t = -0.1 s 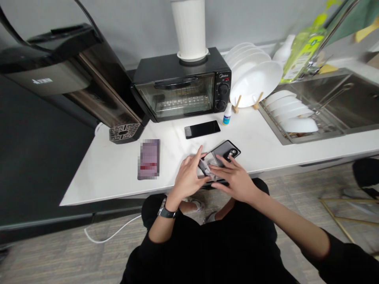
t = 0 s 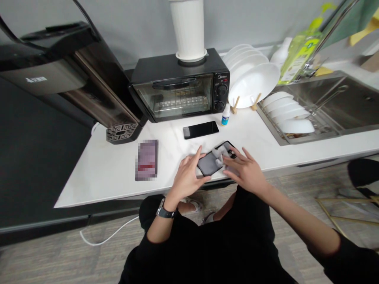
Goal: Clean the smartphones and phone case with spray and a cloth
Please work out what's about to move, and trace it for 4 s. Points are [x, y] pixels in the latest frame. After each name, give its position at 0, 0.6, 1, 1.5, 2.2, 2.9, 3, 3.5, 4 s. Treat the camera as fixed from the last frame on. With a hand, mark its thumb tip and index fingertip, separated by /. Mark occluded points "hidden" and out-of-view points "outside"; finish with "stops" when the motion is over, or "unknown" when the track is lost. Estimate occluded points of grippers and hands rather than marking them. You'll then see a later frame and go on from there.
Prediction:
crumpled white cleaning cloth: [220, 156] [226, 148] [214, 164] [211, 164] [226, 148] [204, 165] [206, 164] [204, 166] [201, 165]
right hand: [224, 171]/[219, 159] [222, 163]/[222, 150] [215, 178]/[213, 164] [213, 179]/[209, 163] [222, 162]/[222, 149] [199, 185]/[200, 164] [205, 186]/[203, 168] [203, 189]/[202, 170] [197, 187]/[200, 168]

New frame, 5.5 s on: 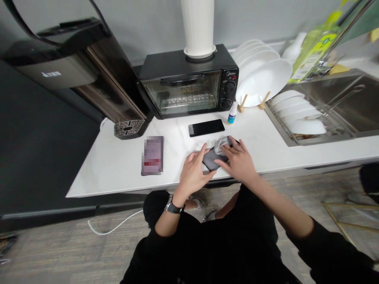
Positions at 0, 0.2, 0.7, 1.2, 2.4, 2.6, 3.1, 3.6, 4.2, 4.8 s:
crumpled white cleaning cloth: [221, 146] [210, 161] [208, 162] [207, 161] [213, 155] [223, 141] [224, 141] [219, 141] [214, 147] [205, 160]
right hand: [214, 163]/[218, 150] [210, 182]/[210, 167] [202, 185]/[206, 166] [203, 182]/[206, 164] [214, 174]/[215, 159] [215, 157]/[220, 145] [218, 159]/[222, 144] [218, 160]/[221, 144] [209, 166]/[214, 150] [201, 188]/[205, 161]

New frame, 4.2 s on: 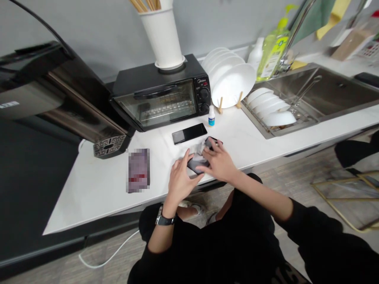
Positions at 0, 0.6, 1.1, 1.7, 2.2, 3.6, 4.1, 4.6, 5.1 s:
crumpled white cleaning cloth: [200, 151] [192, 166] [195, 159] [192, 167] [193, 164] [206, 146] [194, 167] [204, 155] [204, 149]
right hand: [197, 171]/[200, 154] [191, 195]/[192, 167] [192, 183]/[196, 159] [190, 194]/[193, 167] [191, 188]/[195, 164] [202, 171]/[204, 154] [198, 182]/[198, 161] [203, 176]/[204, 160] [201, 170]/[202, 157]

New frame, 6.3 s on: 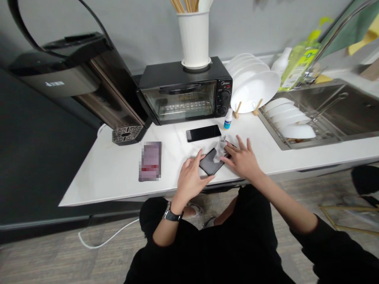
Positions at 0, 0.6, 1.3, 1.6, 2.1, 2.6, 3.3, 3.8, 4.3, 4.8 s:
crumpled white cleaning cloth: [221, 148] [215, 150] [207, 163] [213, 156] [210, 163] [206, 169] [230, 138] [197, 160] [216, 150] [217, 149]
left hand: [212, 177]/[203, 150] [213, 177]/[202, 149] [213, 177]/[202, 150] [213, 178]/[203, 150] [213, 179]/[203, 150] [212, 179]/[203, 150] [202, 165]/[202, 158] [199, 169]/[201, 173] [204, 166]/[202, 166] [204, 165]/[202, 167]
right hand: [213, 172]/[215, 158] [209, 175]/[213, 157] [211, 179]/[209, 162] [211, 178]/[212, 160] [213, 180]/[212, 162] [213, 183]/[211, 164] [239, 145]/[234, 142] [204, 177]/[199, 165] [218, 162]/[215, 145] [220, 162]/[214, 144]

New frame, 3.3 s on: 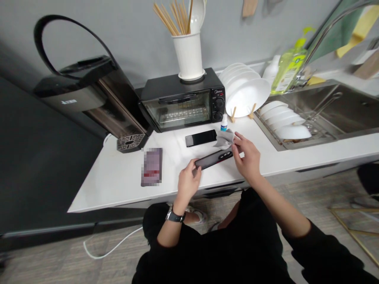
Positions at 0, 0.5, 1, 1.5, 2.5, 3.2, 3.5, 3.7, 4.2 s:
crumpled white cleaning cloth: [225, 140] [195, 162] [213, 152] [214, 152] [213, 151] [207, 153] [195, 172] [212, 148] [213, 149]
left hand: [200, 167]/[201, 160] [198, 171]/[200, 175] [202, 168]/[201, 168] [202, 167]/[201, 169] stops
right hand: [233, 147]/[229, 144] [202, 178]/[197, 167] [215, 163]/[211, 147] [217, 163]/[210, 147] [217, 168]/[208, 147] [217, 169]/[204, 150] [209, 184]/[194, 165] [218, 165]/[208, 145] [218, 166]/[209, 145]

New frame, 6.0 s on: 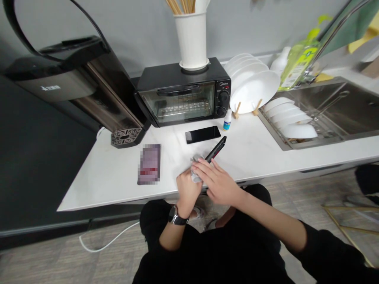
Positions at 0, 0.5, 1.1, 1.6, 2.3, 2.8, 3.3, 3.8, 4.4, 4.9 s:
crumpled white cleaning cloth: [196, 171] [207, 156] [202, 163] [201, 165] [198, 173] [211, 149] [217, 147] [195, 174] [216, 147] [203, 164]
right hand: [214, 182]/[197, 161] [220, 172]/[206, 152] [216, 175]/[205, 154] [217, 175]/[203, 155] [215, 175]/[202, 156] [219, 167]/[207, 147] [221, 167]/[211, 145] [214, 179]/[198, 161] [219, 166]/[210, 145] [217, 175]/[204, 153]

